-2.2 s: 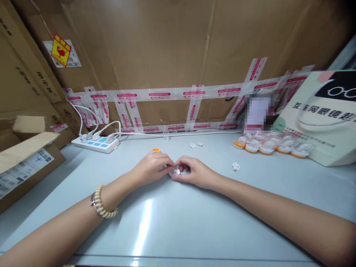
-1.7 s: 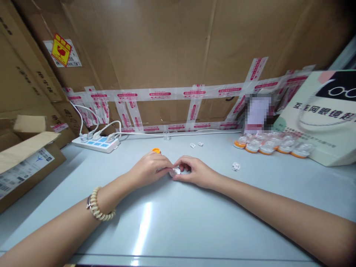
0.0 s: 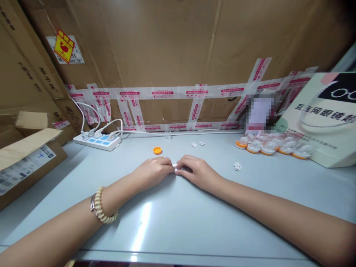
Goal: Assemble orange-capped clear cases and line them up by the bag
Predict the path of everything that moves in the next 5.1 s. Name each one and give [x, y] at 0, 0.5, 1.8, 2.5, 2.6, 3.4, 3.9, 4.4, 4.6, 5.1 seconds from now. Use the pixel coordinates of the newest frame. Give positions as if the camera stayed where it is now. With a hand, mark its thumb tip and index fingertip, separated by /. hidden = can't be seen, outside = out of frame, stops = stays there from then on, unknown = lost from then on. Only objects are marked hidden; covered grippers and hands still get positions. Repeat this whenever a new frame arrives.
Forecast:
tiny white gear: [131, 173] [131, 173] [172, 164] [174, 168] [174, 167] hidden hidden hidden hidden hidden
tiny white gear: [128, 178] [128, 178] [128, 178] [128, 178] [128, 178] [128, 178] [128, 178] [128, 178] [135, 175] [154, 167]
left hand: [171, 170]/[174, 173] [141, 164]/[142, 165] [167, 165]/[173, 164] [171, 169]/[174, 170] [170, 166]/[173, 166] [123, 176]/[128, 178] [132, 170]/[138, 171] [131, 175]/[133, 173] [135, 177]/[136, 171] [133, 173]/[137, 174]
right hand: [177, 171]/[176, 172] [176, 173]/[175, 170] [176, 173]/[173, 169] [174, 175]/[175, 169] [174, 175]/[175, 169] [173, 174]/[174, 162] [173, 171]/[174, 162] [173, 169]/[175, 162] [173, 167]/[175, 162] [174, 163]/[175, 161]

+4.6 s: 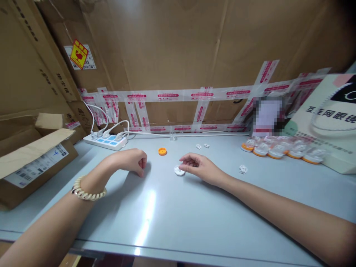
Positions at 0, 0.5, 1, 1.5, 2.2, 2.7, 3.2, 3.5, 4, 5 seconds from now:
orange round cap: [162, 151] [162, 151] [162, 151] [162, 151] [162, 151] [162, 151] [163, 151] [162, 150] [171, 161] [177, 162]
tiny white gear: [147, 170] [163, 164] [180, 158] [183, 164] [182, 168] [181, 168] hidden hidden hidden hidden
left hand: [141, 176]/[143, 171] [140, 172]/[143, 173] [176, 160]/[178, 161] [180, 171]/[179, 161] [181, 174]/[180, 167] [181, 174]/[180, 167] [168, 153]/[166, 149] [168, 154]/[168, 147] [174, 163]/[177, 158] [177, 166]/[182, 160]
right hand: [178, 167]/[180, 163] [180, 164]/[180, 162] [183, 162]/[179, 160] [186, 164]/[182, 166] [186, 170]/[182, 173] [186, 171]/[182, 174] [183, 172]/[181, 163] [180, 177]/[181, 165] [182, 173]/[180, 166] [184, 173]/[181, 168]

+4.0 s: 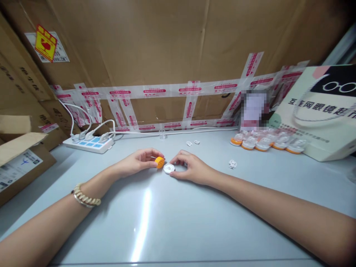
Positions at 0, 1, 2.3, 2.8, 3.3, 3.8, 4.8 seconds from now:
white round plastic base: [169, 168] [170, 170] [171, 169] [171, 171] [171, 167] [171, 163] [170, 160]
orange round cap: [160, 162] [166, 163] [169, 166] [170, 168] [171, 165] [169, 160] [166, 157]
left hand: [161, 164]/[165, 159] [164, 168]/[170, 161] [167, 169]/[174, 163] [169, 171]/[180, 166] [166, 171]/[179, 173] [168, 166]/[175, 163] [167, 164]/[171, 151]
right hand: [171, 174]/[169, 167] [172, 175]/[170, 169] [172, 175]/[169, 168] [172, 175]/[170, 168] [172, 175]/[171, 169] [172, 166]/[169, 158] [173, 156]/[168, 155]

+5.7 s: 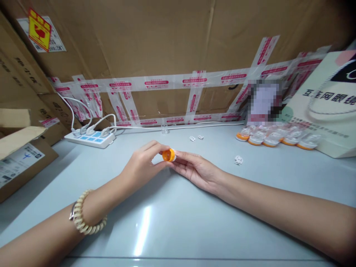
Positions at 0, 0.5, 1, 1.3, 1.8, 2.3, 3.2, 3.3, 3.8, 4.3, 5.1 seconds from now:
left hand: [168, 160]/[170, 153] [166, 162]/[169, 157] [168, 160]/[172, 151] [168, 160]/[174, 150] [171, 161]/[167, 156] [171, 159]/[169, 155] [171, 164]/[174, 153] [169, 163]/[173, 150] [166, 161]/[172, 157] [171, 166]/[171, 157] [170, 158]/[174, 141]

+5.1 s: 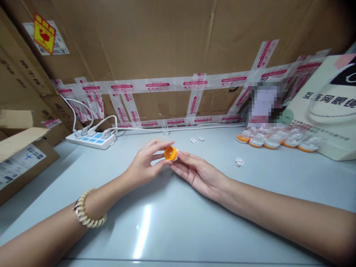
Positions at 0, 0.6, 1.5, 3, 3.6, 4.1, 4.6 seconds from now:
white round plastic base: [174, 156] [172, 159] [170, 170] stops
orange round cap: [170, 153] [170, 156] [168, 166] stops
white lens basket holder: [240, 162] [240, 162] [240, 162] [166, 150] [169, 154] stops
small white basket cover: [193, 140] [193, 140] [193, 140] hidden hidden hidden [184, 158]
left hand: [171, 160]/[175, 142] [171, 162]/[175, 150] [170, 173]/[176, 168] [164, 150]/[163, 148] [166, 154]/[166, 154] stops
right hand: [177, 153]/[174, 151] [176, 154]/[170, 153] [179, 154]/[177, 150] [166, 141]/[174, 136] [192, 143]/[189, 143] [188, 149]/[183, 151] [189, 159]/[177, 153]

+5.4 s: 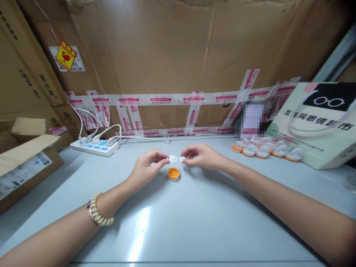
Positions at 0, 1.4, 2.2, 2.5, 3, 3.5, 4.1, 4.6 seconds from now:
small white basket cover: [182, 159] [180, 161] [176, 159] [174, 156] [175, 157] [173, 156] stops
small white basket cover: [200, 148] [200, 148] [200, 148] [200, 148] [193, 142] [178, 150] [177, 153] [176, 154]
left hand: [170, 161]/[169, 160] [171, 166]/[173, 166] [173, 159]/[170, 159] stops
right hand: [182, 163]/[181, 160] [178, 168]/[178, 158] [184, 163]/[175, 153] [201, 147]/[198, 143] [192, 140]/[189, 139] [177, 155]/[173, 146] [175, 157]/[172, 150] [174, 159]/[173, 153]

